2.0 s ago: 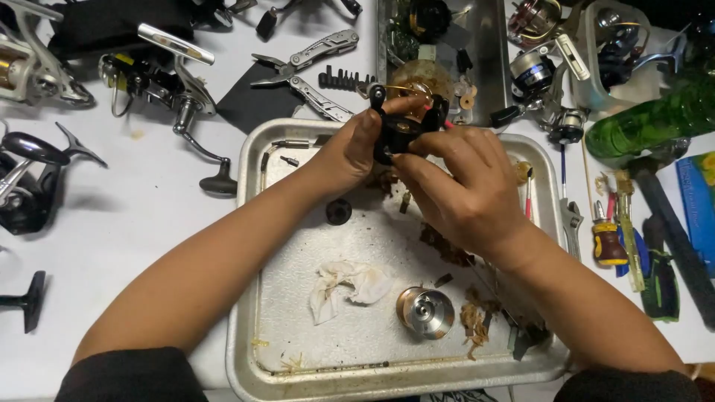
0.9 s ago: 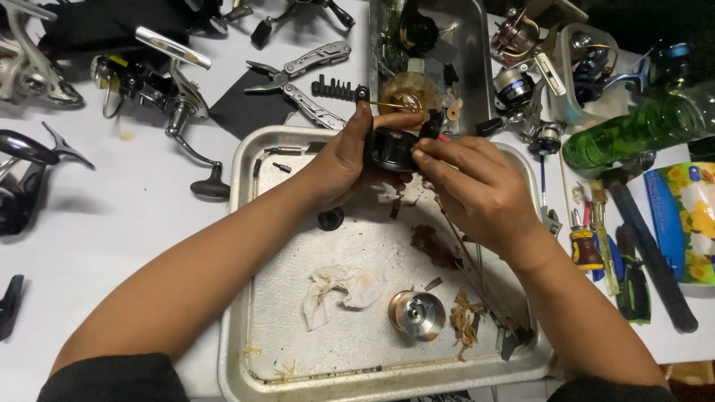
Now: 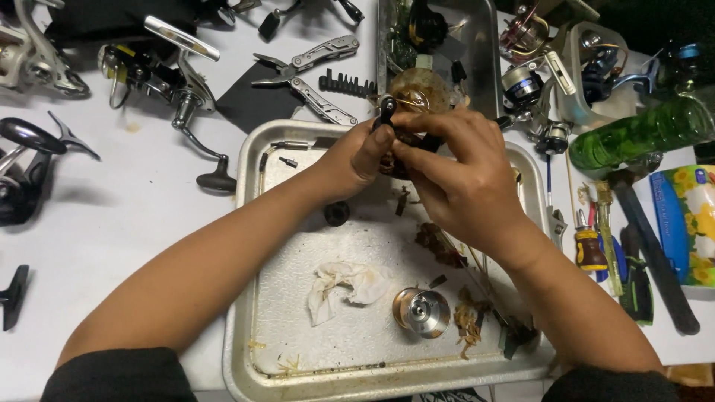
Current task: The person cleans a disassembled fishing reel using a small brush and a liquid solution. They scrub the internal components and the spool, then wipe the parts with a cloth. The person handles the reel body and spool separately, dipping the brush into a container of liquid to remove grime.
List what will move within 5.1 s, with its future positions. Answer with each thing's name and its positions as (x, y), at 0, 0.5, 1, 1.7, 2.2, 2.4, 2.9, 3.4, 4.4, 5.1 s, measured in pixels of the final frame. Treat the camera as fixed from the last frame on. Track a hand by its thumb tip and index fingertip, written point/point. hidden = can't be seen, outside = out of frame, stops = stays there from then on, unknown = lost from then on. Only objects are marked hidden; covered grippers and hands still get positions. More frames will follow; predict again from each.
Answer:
black reel rotor with gold bail wire: (404, 143) (413, 148) (408, 146) (394, 159) (393, 156) (388, 150) (400, 159) (411, 164) (411, 155) (396, 143)
small brown-stained tissue wad: (388, 163) (390, 173) (387, 175) (433, 161) (414, 177) (407, 164) (417, 180) hidden hidden hidden
left hand: (390, 127)/(419, 129) (402, 136)/(427, 116) (389, 135)/(415, 106) (363, 90)/(406, 126) (367, 102)/(406, 118) (365, 96)/(402, 105) (391, 137)/(410, 107) (401, 193)/(418, 97) (397, 194)/(413, 84) (363, 118)/(399, 65)
right hand: (404, 158)/(394, 144) (387, 163)/(395, 159) (391, 165)/(397, 159) (452, 162)/(446, 163) (419, 162)/(430, 164) (423, 143)/(420, 155) (420, 173)/(430, 143) (433, 166)/(430, 135) (432, 153)/(437, 120) (423, 155)/(429, 133)

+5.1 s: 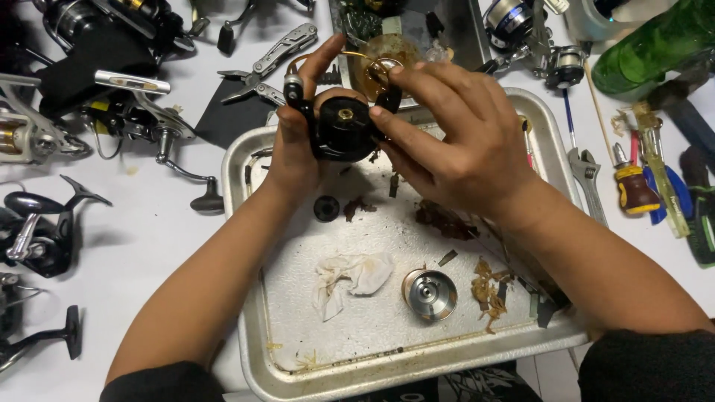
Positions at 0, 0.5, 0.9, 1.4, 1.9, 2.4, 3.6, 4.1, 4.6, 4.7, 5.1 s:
black reel rotor with gold bail wire: (346, 127) (360, 134) (352, 129) (360, 132) (360, 130) (371, 128) (370, 158) (376, 160) (370, 141) (370, 143) (367, 129)
small brown-stained tissue wad: hidden hidden (386, 131) (390, 140) (393, 148) (436, 123) hidden hidden (483, 125) (486, 117) (407, 185)
left hand: (288, 115)/(340, 41) (324, 134)/(354, 54) (308, 116)/(345, 53) (325, 122)/(354, 58) (318, 117)/(358, 62) (378, 183)/(344, 62) (398, 224)/(363, 64) (402, 228)/(382, 77) (404, 209)/(356, 64) (403, 205)/(353, 62) (410, 171)/(340, 46)
right hand: (381, 132)/(377, 108) (391, 129)/(390, 130) (412, 119)/(413, 113) (386, 121)/(396, 119) (399, 155)/(407, 149) (451, 107)/(465, 96) (388, 176)/(364, 165) (407, 186)/(382, 169) (489, 125)/(485, 118) (487, 114)/(492, 107) (409, 195)/(371, 148)

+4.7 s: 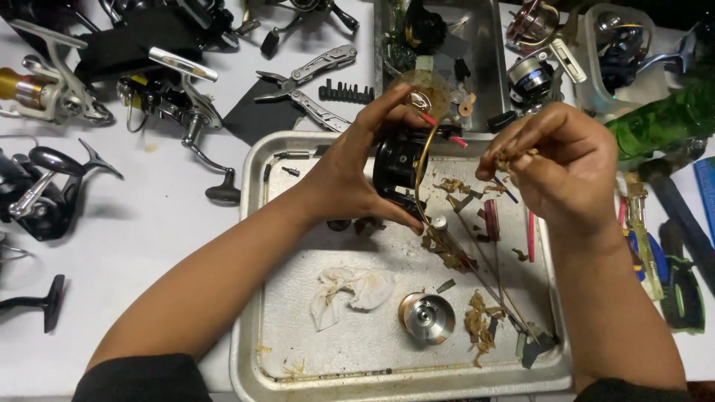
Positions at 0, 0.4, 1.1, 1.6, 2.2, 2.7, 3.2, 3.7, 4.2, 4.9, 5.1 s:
black reel rotor with gold bail wire: (400, 164) (396, 151) (382, 119) (392, 143) (391, 161) (389, 170) (387, 159) (395, 153) (405, 151) (375, 123) (381, 127)
small brown-stained tissue wad: (512, 161) (430, 209) (453, 184) (418, 154) (395, 162) (396, 159) (388, 160) (386, 166) (392, 169) (445, 142) (443, 134)
left hand: (416, 228)/(403, 89) (425, 198)/(393, 73) (364, 115)/(378, 70) (357, 101)/(414, 104) (388, 113)/(424, 150) (387, 112)/(419, 150) (391, 112)/(416, 156) (393, 115)/(420, 167) (390, 112)/(427, 152) (326, 74)/(407, 106) (328, 80)/(413, 108)
right hand: (513, 158)/(519, 153) (429, 218)/(403, 169) (464, 176)/(448, 173) (424, 165)/(424, 155) (398, 166)/(396, 161) (396, 168)/(400, 161) (391, 168)/(391, 160) (382, 174)/(381, 177) (387, 174)/(387, 182) (442, 151)/(449, 143) (445, 146)/(449, 133)

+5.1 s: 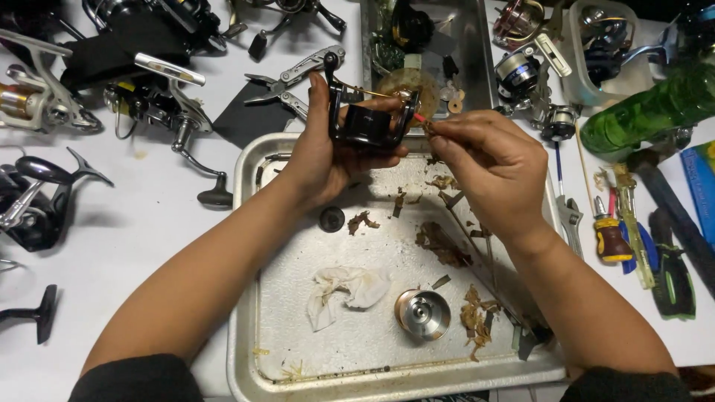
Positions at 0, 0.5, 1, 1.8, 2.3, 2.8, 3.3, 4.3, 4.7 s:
black reel rotor with gold bail wire: (368, 125) (377, 131) (377, 130) (369, 123) (380, 125) (380, 116) (400, 132) (416, 132) (413, 135)
small brown-stained tissue wad: (429, 130) (408, 152) (408, 146) (426, 132) (401, 159) (414, 195) (402, 243) stops
left hand: (313, 79)/(399, 105) (344, 101)/(404, 104) (341, 102)/(397, 101) (319, 86)/(392, 106) (337, 90)/(397, 109) (332, 88)/(391, 99) (351, 100)/(413, 120) (364, 114)/(429, 155) (380, 127)/(414, 132)
right hand: (432, 141)/(435, 128) (406, 160)/(409, 150) (410, 152)/(412, 142) (432, 141)/(435, 125) (409, 165)/(409, 148) (419, 192)/(408, 188) (403, 171)/(432, 92) (409, 170)/(438, 117) (401, 171)/(436, 114)

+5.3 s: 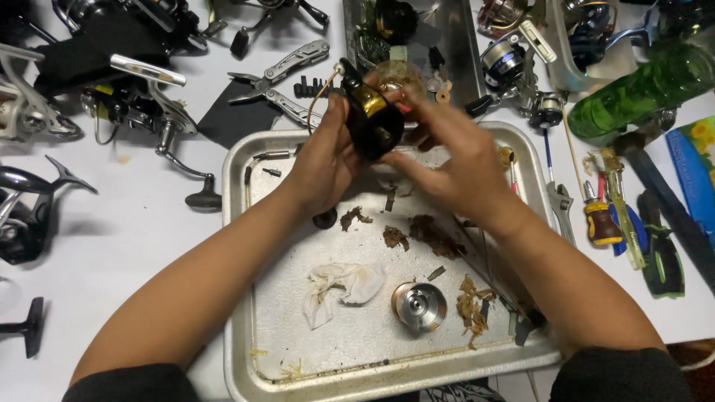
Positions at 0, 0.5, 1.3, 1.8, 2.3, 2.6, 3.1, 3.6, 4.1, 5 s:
black reel rotor with gold bail wire: (373, 121) (359, 118) (386, 145) (387, 154) (392, 162) (391, 165) (397, 158) (394, 160) (410, 178) (380, 88)
small brown-stained tissue wad: (395, 237) (390, 235) (400, 139) (392, 150) (393, 156) (402, 149) (418, 138) (399, 158) (405, 187) (414, 228)
left hand: (334, 98)/(380, 80) (325, 98)/(364, 75) (361, 125)/(397, 122) (372, 137)/(412, 117) (381, 154)/(416, 128) (375, 150)/(420, 133) (377, 166)/(420, 119) (380, 157)/(424, 131) (433, 230)/(448, 134) (412, 108)/(412, 81)
right hand: (388, 160)/(406, 89) (386, 248)/(394, 229) (403, 143)/(406, 135) (393, 151)/(401, 141) (401, 161)/(395, 143) (392, 180)/(388, 148) (424, 149)/(424, 140) (411, 167)/(403, 154) (447, 166)/(441, 152) (477, 170)/(467, 159)

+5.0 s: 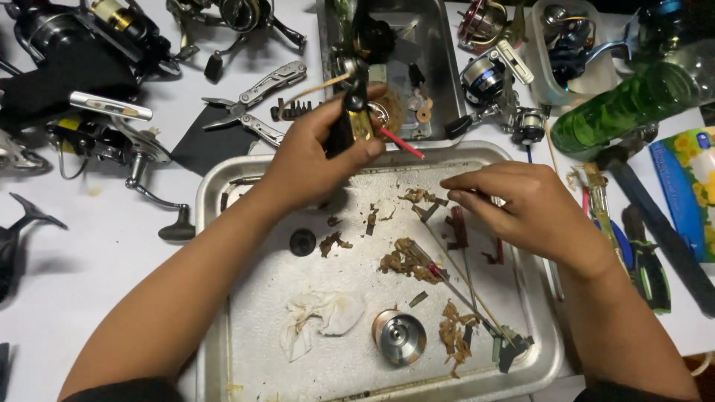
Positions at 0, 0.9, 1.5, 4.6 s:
black reel rotor with gold bail wire: (352, 123) (393, 184) (436, 164) hidden
left hand: (382, 146)/(386, 113) (388, 200)/(416, 186) (342, 133)/(360, 145) (291, 76)/(291, 47)
right hand: (456, 199)/(446, 188) (410, 229)/(412, 203) (505, 143)/(500, 138) unknown

